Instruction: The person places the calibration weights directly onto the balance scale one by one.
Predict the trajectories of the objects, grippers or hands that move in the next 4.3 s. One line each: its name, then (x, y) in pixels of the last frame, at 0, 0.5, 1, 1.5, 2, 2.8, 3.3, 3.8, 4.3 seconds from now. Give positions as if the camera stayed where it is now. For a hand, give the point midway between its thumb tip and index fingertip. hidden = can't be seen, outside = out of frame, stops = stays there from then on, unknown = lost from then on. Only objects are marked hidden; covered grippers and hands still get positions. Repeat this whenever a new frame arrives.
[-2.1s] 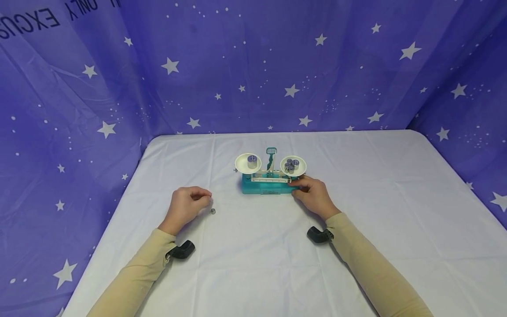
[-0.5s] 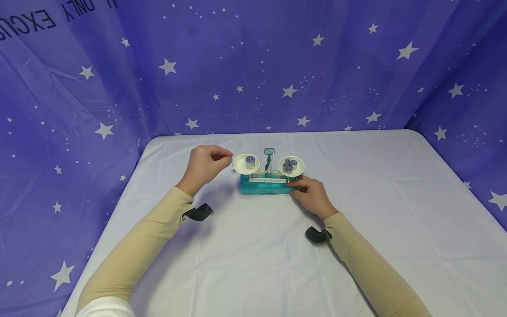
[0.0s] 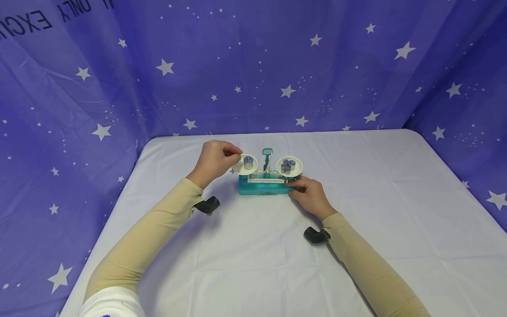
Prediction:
left hand: (238, 155) (241, 157) (242, 158) (233, 157) (207, 173) (199, 203) (203, 210) (206, 212) (209, 213)

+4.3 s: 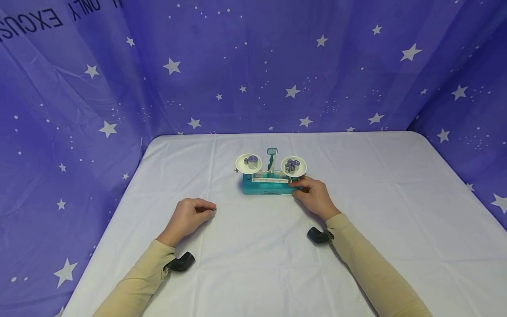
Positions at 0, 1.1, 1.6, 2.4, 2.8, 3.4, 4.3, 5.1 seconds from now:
small metal calibration weight: (215, 210) (213, 210) (215, 208) (222, 180) (228, 166) (241, 161) (247, 164) (247, 164)
left hand: (213, 211) (210, 210) (211, 208) (220, 178) (227, 165) (239, 159) (244, 161) (244, 162)

